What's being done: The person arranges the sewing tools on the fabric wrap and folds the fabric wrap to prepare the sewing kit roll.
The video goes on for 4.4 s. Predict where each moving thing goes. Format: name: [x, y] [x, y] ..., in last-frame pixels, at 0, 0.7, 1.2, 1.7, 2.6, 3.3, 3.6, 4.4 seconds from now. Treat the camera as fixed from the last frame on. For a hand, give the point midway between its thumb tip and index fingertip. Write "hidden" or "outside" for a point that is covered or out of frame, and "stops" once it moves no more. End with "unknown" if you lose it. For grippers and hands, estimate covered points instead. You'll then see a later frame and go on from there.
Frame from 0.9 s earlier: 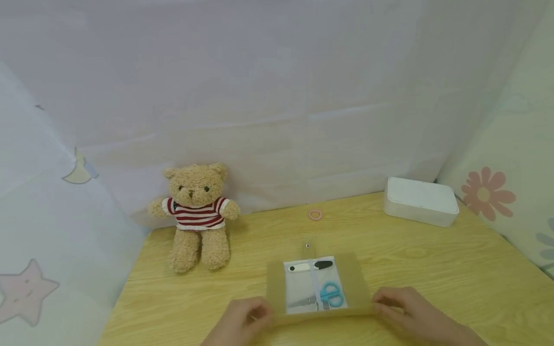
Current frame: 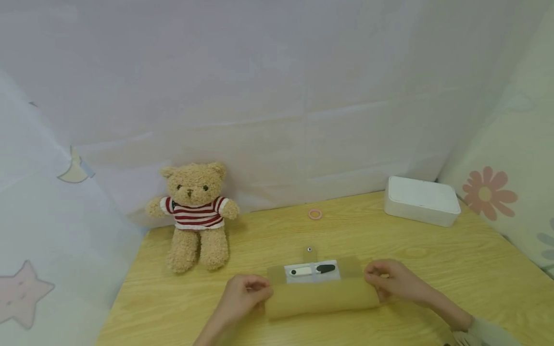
left hand: [266, 289] [267, 288] [267, 290] [268, 288] [279, 301] [278, 302] [280, 303] [291, 308]
right hand: [359, 281] [351, 274] [352, 277] [349, 278] [347, 296] [348, 290] [345, 293] [340, 297]

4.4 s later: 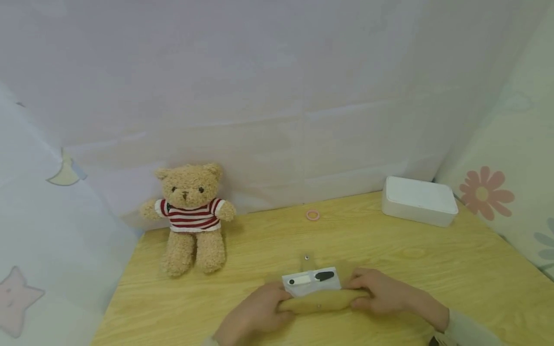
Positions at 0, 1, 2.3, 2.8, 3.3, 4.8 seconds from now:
left hand: [289, 312] [276, 299] [277, 282] [299, 285] [298, 275] [297, 282]
right hand: [338, 299] [344, 294] [328, 282] [311, 283] stops

